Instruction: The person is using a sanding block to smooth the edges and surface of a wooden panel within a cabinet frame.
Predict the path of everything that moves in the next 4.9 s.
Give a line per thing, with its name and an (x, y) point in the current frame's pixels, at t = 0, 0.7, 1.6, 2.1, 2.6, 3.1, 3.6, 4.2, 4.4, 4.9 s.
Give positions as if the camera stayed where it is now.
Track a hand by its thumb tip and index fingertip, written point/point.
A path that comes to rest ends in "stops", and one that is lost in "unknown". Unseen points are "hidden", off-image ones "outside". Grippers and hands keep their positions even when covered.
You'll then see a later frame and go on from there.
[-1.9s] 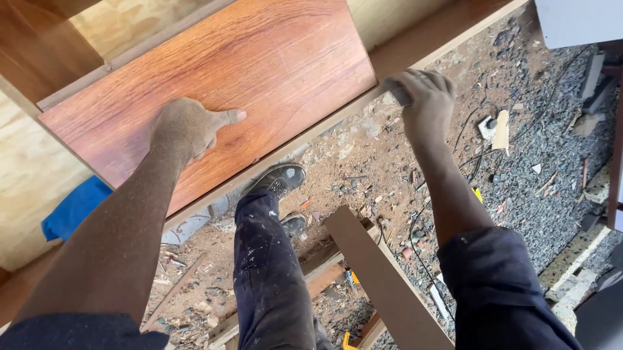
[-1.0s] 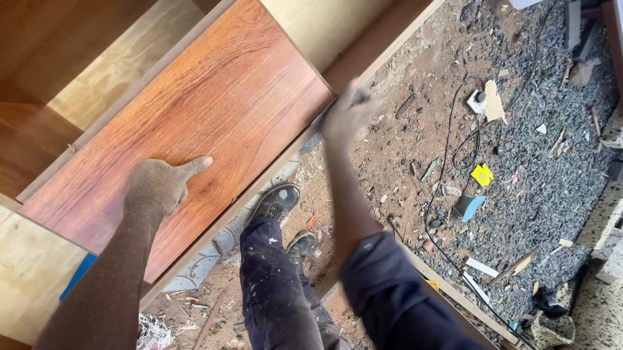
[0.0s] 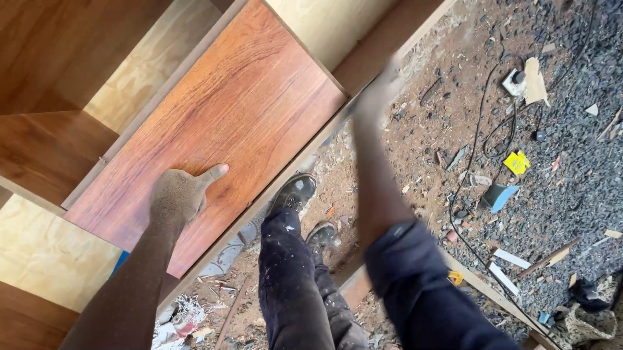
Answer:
dark gray sanding block: (370, 92) (337, 86) (354, 100) (354, 104) (297, 118) (248, 166) (234, 180) (333, 81) (306, 111) (323, 84)
left hand: (213, 181)/(226, 164) (191, 194)/(230, 172) (220, 174)/(201, 192) (219, 185)/(215, 191) (226, 174)/(181, 197) (208, 148)/(198, 194) (195, 151)/(191, 186) (189, 156)/(186, 190) (189, 156)/(184, 207) (208, 160)/(181, 200)
right hand: (393, 56)/(377, 44) (328, 70)/(360, 52) (351, 75)/(368, 81) (357, 81)/(363, 87) (290, 97)/(305, 103) (222, 154)/(244, 155) (206, 177)/(221, 166) (324, 67)/(342, 53) (305, 90)/(322, 84) (311, 65)/(327, 69)

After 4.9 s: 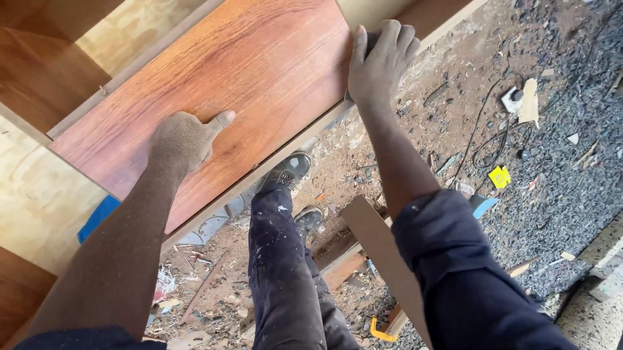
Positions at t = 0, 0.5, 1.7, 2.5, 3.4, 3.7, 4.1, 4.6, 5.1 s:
dark gray sanding block: (368, 51) (372, 54) (364, 60) (378, 177) (356, 196) (352, 200) (354, 193) (347, 168) (379, 100)
left hand: (230, 112)/(194, 150) (213, 136)/(239, 119) (177, 156)/(228, 120) (340, 119)/(337, 103) (330, 123)/(320, 118) (333, 117)/(327, 116) (307, 124)/(290, 144) (294, 119)/(254, 136) (289, 98)/(257, 128)
right hand: (362, 27)/(375, 35) (367, 29)/(379, 35) (347, 44)/(363, 50) (389, 148)/(375, 149) (372, 181)/(352, 158) (365, 181)/(344, 163) (374, 170)/(349, 161) (362, 137)/(349, 135) (388, 62)/(397, 78)

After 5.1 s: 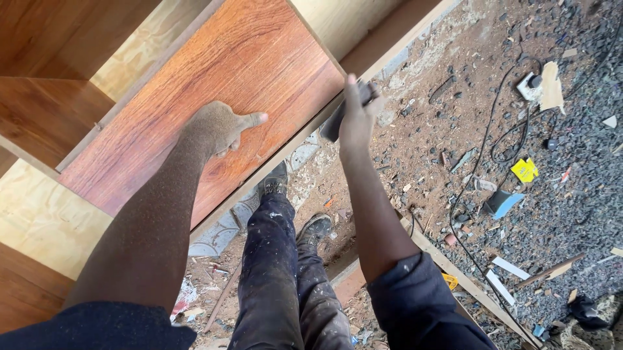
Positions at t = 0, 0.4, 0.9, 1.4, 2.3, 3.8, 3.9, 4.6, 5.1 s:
dark gray sanding block: (348, 111) (278, 162) (377, 54) (308, 124) (370, 125) (355, 149) (358, 135) (376, 81) (416, 24)
left hand: (265, 116)/(237, 147) (271, 117)/(228, 136) (269, 118)/(229, 147) (267, 116)/(235, 138) (270, 116)/(231, 146) (272, 110)/(240, 137) (274, 108)/(243, 134) (260, 112)/(234, 132) (263, 124)/(237, 136)
right hand: (345, 74)/(368, 85) (269, 140)/(297, 138) (368, 31)/(412, 47) (298, 101)/(341, 104) (378, 88)/(377, 67) (348, 111)/(337, 103) (350, 116)/(353, 93) (367, 65)/(367, 58) (406, 14)/(407, 2)

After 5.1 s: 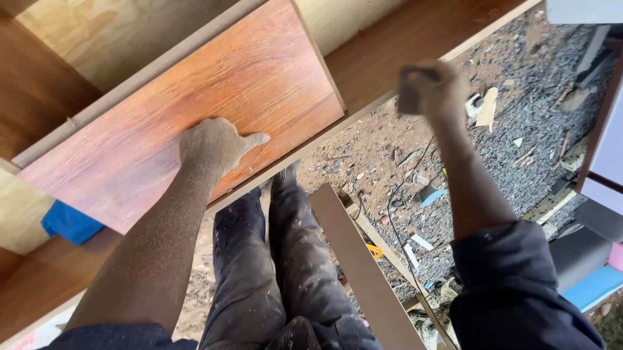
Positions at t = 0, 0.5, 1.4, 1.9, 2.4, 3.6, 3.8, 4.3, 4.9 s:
dark gray sanding block: (415, 90) (388, 98) (361, 134) (338, 156) (335, 156) (294, 185) (329, 161) (262, 196) (253, 204)
left hand: (264, 147)/(233, 149) (269, 136)/(236, 154) (272, 137)/(240, 151) (272, 143)/(242, 149) (273, 141)/(243, 150) (276, 138)/(239, 165) (272, 138)/(237, 163) (231, 179)/(193, 199) (232, 180)/(200, 176)
right hand: (409, 80)/(412, 68) (384, 104)/(379, 96) (352, 117)/(358, 119) (321, 140)/(329, 143) (317, 141)/(325, 145) (274, 172)/(289, 169) (314, 142)/(323, 145) (259, 196)/(250, 197) (240, 182)/(253, 185)

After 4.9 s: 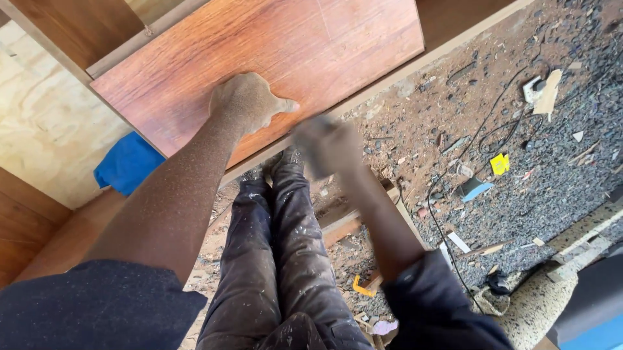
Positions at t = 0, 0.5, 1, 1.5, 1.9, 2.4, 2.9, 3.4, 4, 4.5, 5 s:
dark gray sanding block: (317, 145) (306, 160) (442, 47) (429, 45) (332, 103) (394, 81) (423, 71) (354, 83) (380, 90) (293, 132) (320, 109)
left hand: (301, 112)/(264, 110) (306, 106)/(266, 112) (301, 105)/(255, 117) (269, 71)/(275, 55) (275, 82)/(282, 49) (278, 100)/(282, 50) (278, 91)/(282, 49) (265, 73)/(272, 53) (264, 70)/(270, 49) (270, 75)/(276, 45) (267, 77)/(274, 45)
right hand: (307, 117)/(318, 125) (288, 148)/(297, 154) (461, 7)/(490, 21) (439, 13)/(476, 36) (326, 74)/(377, 92) (416, 67)/(419, 59) (428, 44)/(452, 65) (355, 62)/(373, 72) (415, 66)/(412, 80) (319, 107)/(339, 104) (312, 82)/(366, 94)

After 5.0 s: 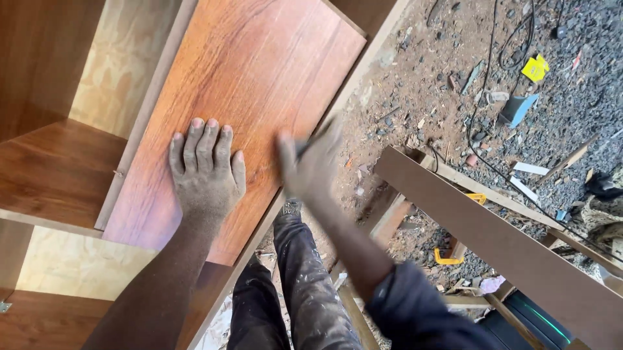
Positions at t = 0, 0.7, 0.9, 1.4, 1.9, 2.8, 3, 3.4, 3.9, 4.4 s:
dark gray sanding block: (305, 154) (350, 79) (298, 126) (350, 69) (367, 67) (347, 94) (355, 89) (376, 56) (356, 98) (330, 203)
left hand: (242, 153)/(231, 124) (231, 152)/(226, 131) (226, 153)/(223, 132) (229, 153)/(225, 133) (239, 156)/(226, 132) (242, 154)/(228, 129) (241, 152)/(228, 129) (242, 153)/(229, 129) (238, 156)/(228, 135) (261, 215)/(249, 198)
right hand: (284, 134)/(343, 113) (313, 77)/(335, 56) (269, 122)/(303, 99) (320, 63)/(363, 51) (370, 43)/(388, 49) (364, 55)/(374, 54) (382, 55)/(382, 54) (399, 10)/outside (377, 55)/(375, 53) (316, 196)/(333, 180)

